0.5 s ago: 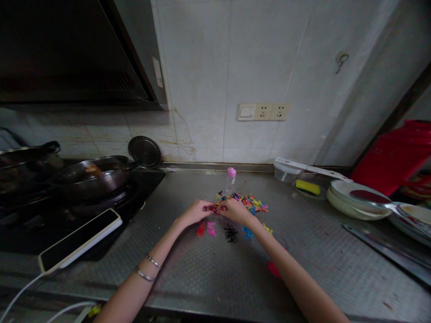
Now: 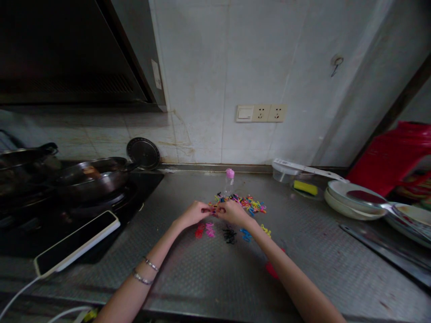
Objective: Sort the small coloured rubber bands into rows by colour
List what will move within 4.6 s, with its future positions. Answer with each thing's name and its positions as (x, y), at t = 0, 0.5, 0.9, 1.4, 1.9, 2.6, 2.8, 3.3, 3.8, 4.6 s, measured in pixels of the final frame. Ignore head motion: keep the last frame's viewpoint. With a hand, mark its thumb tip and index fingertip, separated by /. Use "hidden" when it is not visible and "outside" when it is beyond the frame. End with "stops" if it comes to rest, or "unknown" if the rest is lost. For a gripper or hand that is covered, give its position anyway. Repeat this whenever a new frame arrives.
pink rubber band: (209, 212) (207, 221) (208, 221) hidden hidden hidden hidden hidden hidden hidden
black rubber band: (218, 212) (225, 210) (229, 223) hidden hidden hidden hidden hidden hidden hidden
left hand: (212, 214)/(214, 215) (208, 222)/(210, 223) (208, 219)/(210, 221) (204, 208)/(206, 210) (201, 206)/(203, 209) (201, 206)/(203, 210) (201, 207)/(203, 210) (202, 206)/(203, 210) (203, 206)/(204, 210) (208, 208)/(209, 209)
right hand: (219, 213)/(217, 213) (228, 210)/(227, 213) (234, 222)/(230, 225) (217, 239)/(209, 217) (211, 238)/(201, 221) (229, 221)/(220, 211) (247, 214)/(240, 209) (245, 217)/(240, 212) (241, 213)/(240, 214) (244, 209)/(240, 207)

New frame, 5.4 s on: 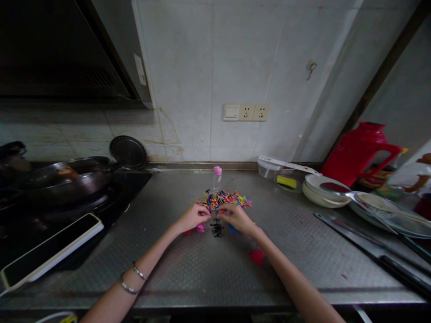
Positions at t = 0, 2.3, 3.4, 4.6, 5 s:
blue rubber band: hidden (241, 203) (240, 208) (235, 218) (230, 220)
left hand: (211, 217)/(212, 219) (231, 206)/(233, 208) (229, 211)/(232, 213) (216, 206)/(216, 209) (211, 202)/(212, 204)
right hand: (220, 215)/(217, 211) (245, 204)/(239, 203) (244, 208)/(242, 209) (239, 218)/(236, 220) (234, 220)/(230, 219)

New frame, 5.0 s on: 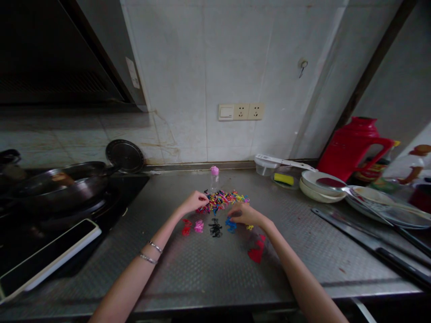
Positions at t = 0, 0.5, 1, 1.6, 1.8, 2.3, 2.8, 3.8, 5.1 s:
yellow rubber band: hidden hidden hidden hidden (214, 203) (215, 203) (241, 209) (247, 216) hidden
right hand: (232, 219)/(228, 218) (230, 217)/(227, 213) (217, 204)/(209, 202) (215, 206)/(211, 205) (214, 205)/(213, 205) (216, 202)/(215, 203) (247, 208)/(245, 212) (253, 211)/(247, 212) (251, 210)/(247, 212)

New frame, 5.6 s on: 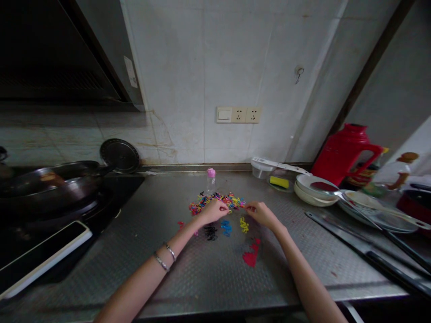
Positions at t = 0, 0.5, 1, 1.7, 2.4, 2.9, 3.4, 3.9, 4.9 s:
yellow rubber band: (230, 211) (240, 216) (241, 219) hidden hidden hidden hidden hidden hidden
red rubber band: hidden hidden hidden (243, 206) (244, 203) (239, 205) (185, 217) (180, 221) (182, 223)
left hand: (228, 211)/(229, 213) (238, 215)/(238, 214) (187, 190)/(189, 194) (184, 193)/(187, 198) (184, 193)/(186, 198) (185, 193)/(186, 198) (184, 194)/(187, 199) (185, 194)/(187, 199) (191, 211)/(195, 210)
right hand: (249, 210)/(243, 210) (251, 210)/(246, 209) (246, 207)/(244, 206) (246, 206)/(243, 206) (247, 205)/(244, 201) (239, 206)/(235, 205) (188, 219)/(184, 220) (185, 218)/(176, 219) (222, 202)/(215, 203)

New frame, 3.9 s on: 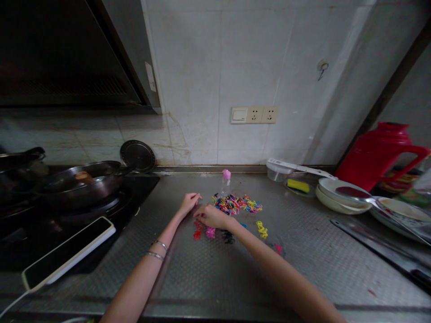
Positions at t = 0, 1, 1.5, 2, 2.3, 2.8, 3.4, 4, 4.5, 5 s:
red rubber band: hidden (208, 211) (208, 211) (202, 214) (201, 217) (201, 221) hidden hidden hidden hidden
red rubber band: hidden hidden hidden (233, 207) (231, 208) (206, 213) (204, 211) (198, 220) hidden hidden
left hand: (200, 194)/(202, 200) (207, 212)/(211, 211) (210, 210)/(211, 212) (201, 213)/(201, 214) (200, 213)/(200, 215) (199, 204)/(200, 207) (199, 205)/(199, 208) (200, 214)/(199, 218) (207, 214)/(207, 215) (207, 215)/(206, 216)
right hand: (201, 219)/(193, 219) (238, 204)/(230, 204) (238, 206)/(231, 208) (238, 207)/(230, 208) (234, 207)/(227, 208) (209, 213)/(208, 212) (208, 213)/(201, 212) (227, 209)/(221, 209) (236, 207)/(230, 208) (237, 208)/(231, 209)

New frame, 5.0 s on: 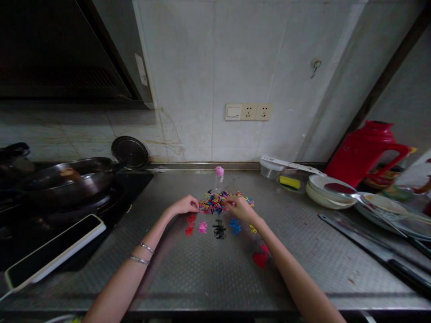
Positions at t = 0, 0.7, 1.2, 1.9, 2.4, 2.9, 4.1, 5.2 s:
pink rubber band: (200, 209) (201, 221) (202, 225) (202, 225) hidden hidden hidden hidden
black rubber band: hidden (223, 206) (219, 215) (218, 215) (217, 218) hidden hidden hidden
black rubber band: hidden hidden hidden hidden hidden (207, 200) (219, 219) (219, 225)
left hand: (199, 211)/(199, 213) (201, 222)/(199, 222) (202, 230)/(196, 224) (205, 203)/(198, 207) (200, 198)/(194, 202) (208, 202)/(206, 203) (216, 221)/(220, 220) (207, 206)/(212, 206)
right hand: (229, 204)/(223, 205) (229, 205)/(223, 204) (222, 213)/(221, 214) (221, 214)/(217, 214) (223, 213)/(215, 211) (229, 207)/(221, 204) (241, 216)/(232, 212) (248, 207)/(243, 205)

